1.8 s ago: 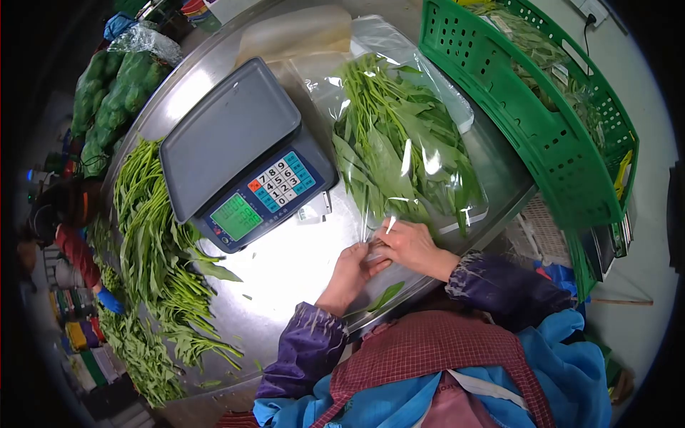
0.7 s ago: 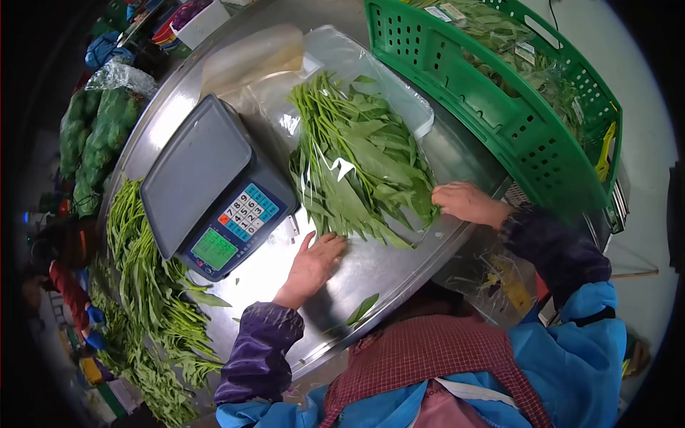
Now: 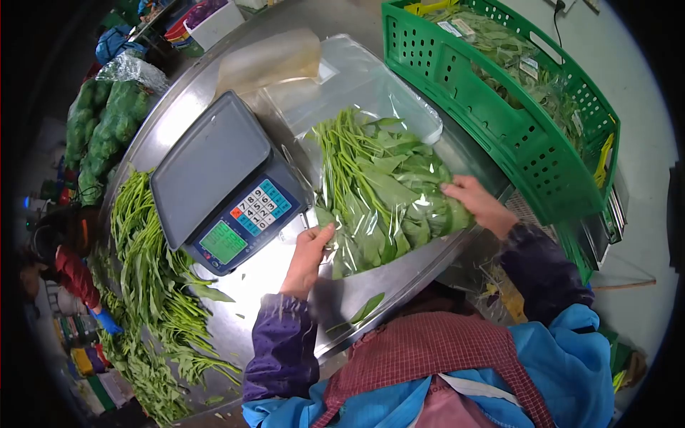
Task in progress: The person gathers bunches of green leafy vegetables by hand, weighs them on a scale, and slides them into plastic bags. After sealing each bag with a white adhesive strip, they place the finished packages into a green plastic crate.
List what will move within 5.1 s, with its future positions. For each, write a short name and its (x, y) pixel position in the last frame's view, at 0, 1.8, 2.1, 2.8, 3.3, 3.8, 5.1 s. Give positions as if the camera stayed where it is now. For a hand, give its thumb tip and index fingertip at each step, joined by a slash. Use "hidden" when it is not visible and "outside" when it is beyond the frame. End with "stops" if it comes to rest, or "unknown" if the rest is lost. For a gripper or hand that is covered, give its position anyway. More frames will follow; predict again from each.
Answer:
labelled clear bag of leafy greens: (375, 187) (414, 104) outside (551, 51) (524, 64) (487, 28) hidden
translucent tan plastic sheet: (268, 61) (268, 61) (268, 61) (268, 61) (268, 61) (261, 69) (266, 212)
left hand: (327, 223)/(330, 234) (377, 244)/(364, 197) (387, 215)/(377, 182) (403, 196)/(396, 180) (403, 202)/(396, 189) (336, 255)/(333, 247) (194, 373)/(192, 370)
right hand: (442, 185)/(438, 188) (453, 144)/(443, 126) (581, 36)/(583, 9) (565, 77)/(559, 85) (524, 84)/(521, 61) (319, 59)/(308, 42) (197, 336)/(193, 324)

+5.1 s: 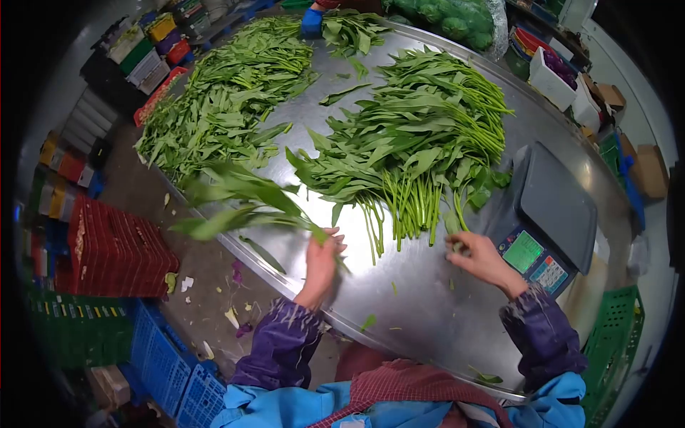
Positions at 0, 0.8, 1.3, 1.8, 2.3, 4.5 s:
bunch of leafy greens: (375, 182) (383, 178) (371, 206) (317, 229) (353, 236) (484, 300)
left hand: (333, 239)/(334, 233) (415, 195)/(415, 190) (396, 238)/(393, 229) (313, 288)/(334, 264) (380, 320)/(386, 296) (442, 347)/(439, 310)
right hand: (449, 261)/(449, 245) (419, 210)/(425, 200) (404, 241)/(403, 234) (433, 239)/(437, 241) (388, 311)/(391, 262) unknown

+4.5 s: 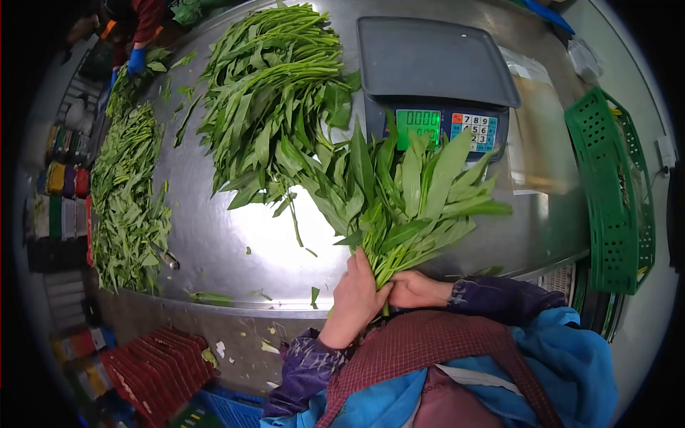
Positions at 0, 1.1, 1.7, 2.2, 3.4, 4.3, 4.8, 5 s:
bunch of leafy greens: (401, 209) (402, 72) (434, 43) stops
translucent tan plastic sheet: (541, 134) (541, 134) (541, 134) (547, 129) (564, 166) stops
leafy green sprig: hidden hidden hidden hidden hidden (281, 187) (322, 49) outside
left hand: (384, 284)/(356, 250) (432, 136)/(412, 106) (424, 49)/(394, 51) (389, 68)/(374, 63) (406, 81)/(405, 74) (292, 226)/(286, 225) (415, 137)/(401, 128) (454, 50)/(446, 49)

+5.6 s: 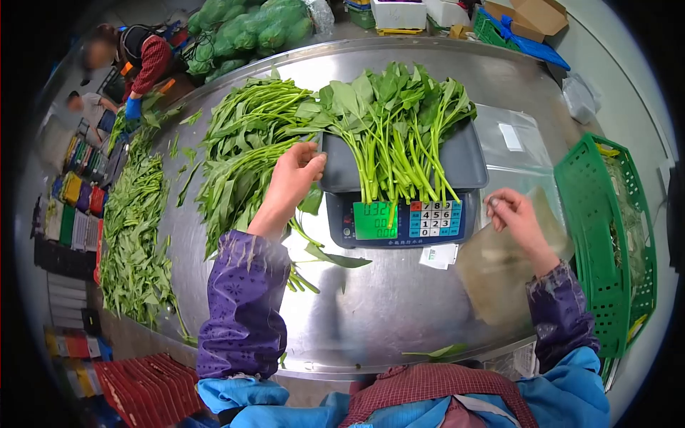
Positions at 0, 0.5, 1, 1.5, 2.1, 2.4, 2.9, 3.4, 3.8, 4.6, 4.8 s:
bunch of leafy greens: (396, 126) (394, 128) (462, 158) (527, 243) (524, 245) (546, 276) (513, 368) (507, 350) (534, 333) (541, 324) (537, 323)
translucent tan plastic sheet: (505, 267) (505, 267) (505, 267) (505, 267) (559, 274) (562, 302) (540, 356) (546, 347) (578, 326) (591, 321) (591, 327)
clear self-seal plastic bag: hidden hidden (533, 165) (533, 165) (533, 165) (533, 165) (533, 165) (533, 165) (532, 195) (525, 200) (530, 228)
left hand: (323, 156)/(317, 149) (384, 135)/(381, 135) (462, 210)/(448, 180) (511, 266)/(512, 240) (499, 218)/(499, 205) (525, 235)/(531, 230) (514, 343)/(525, 343) (497, 352)/(502, 347) (542, 256)/(541, 253) (545, 239)/(545, 236) (557, 271)/(561, 268)
right hand: (493, 202)/(485, 202) (421, 136)/(421, 139) (475, 212)/(488, 190) (515, 266)/(523, 260) (552, 288)/(552, 284) (539, 334)/(542, 333) (549, 358)/(546, 345) (514, 368)/(525, 329) (537, 367)/(554, 331) (545, 350)/(566, 320) (543, 333)/(563, 306)

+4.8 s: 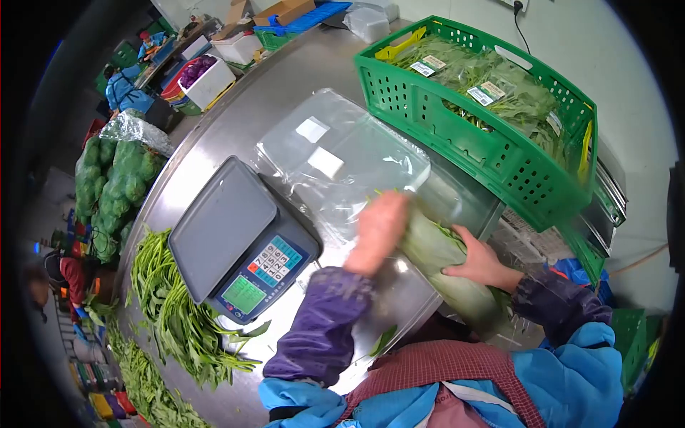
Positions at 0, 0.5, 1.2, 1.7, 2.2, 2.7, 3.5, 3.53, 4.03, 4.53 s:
bunch of leafy greens: (444, 260) (395, 249) (387, 276) (339, 176) (354, 225) (322, 242) (361, 242) (359, 240) (340, 135) (374, 223)
translucent tan plastic sheet: (441, 262) (392, 253) (388, 253) (376, 218) (361, 259) (345, 298) (331, 71) (328, 88) (314, 94) (303, 99)
clear self-seal plastic bag: (353, 198) (369, 229) (358, 229) (341, 201) (342, 235) (330, 257) (358, 238) (357, 236) (342, 133) (370, 235)
white adhesive backing strip: hidden hidden hidden (360, 299) (302, 358) (289, 307) (343, 178) (338, 180) (269, 84) (403, 318)
left hand: (401, 213)/(403, 207) (380, 283)/(361, 257) (359, 350)/(358, 347) (231, 265)/(253, 268) (146, 295)/(163, 265) (318, 264)/(314, 248) (313, 241)/(314, 211) (296, 227)/(305, 202) (168, 158)/(190, 153) (350, 317)/(344, 304)
right hand: (448, 271)/(456, 225) (393, 253)/(406, 211) (450, 302)/(450, 301) (455, 159)/(450, 174) (496, 158)/(500, 176) (409, 344)/(394, 315) (399, 149)/(344, 102) (399, 158)/(353, 121) (443, 21)/(435, 16) (427, 272)/(419, 247)

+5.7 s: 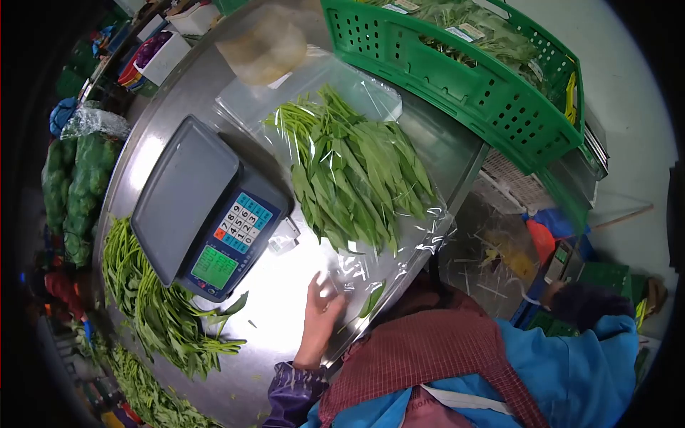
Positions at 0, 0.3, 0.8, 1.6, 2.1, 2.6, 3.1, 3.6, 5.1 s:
bunch of leafy greens: (351, 171) (351, 171) (349, 158) (353, 161) (362, 156) (362, 156) (362, 157) (358, 153) (357, 168)
clear self-seal plastic bag: (359, 187) (359, 178) (356, 164) (355, 172) (365, 168) (366, 170) (362, 163) (362, 154) (366, 174)
left hand: (345, 295)/(341, 280) (367, 265)/(374, 240) (384, 243)/(385, 234) (375, 164)/(384, 140) (344, 194)/(364, 170) (375, 260)/(364, 219) (367, 242)/(372, 227) (362, 235)/(365, 223) (318, 242)/(343, 216)
right hand: (523, 285)/(518, 276) (424, 282)/(424, 274) (401, 186)/(412, 174) (401, 176)/(402, 179) (492, 258)/(490, 254) (430, 265)/(430, 258) (410, 212)/(403, 208) (401, 166)/(407, 157) (455, 185)/(444, 173)

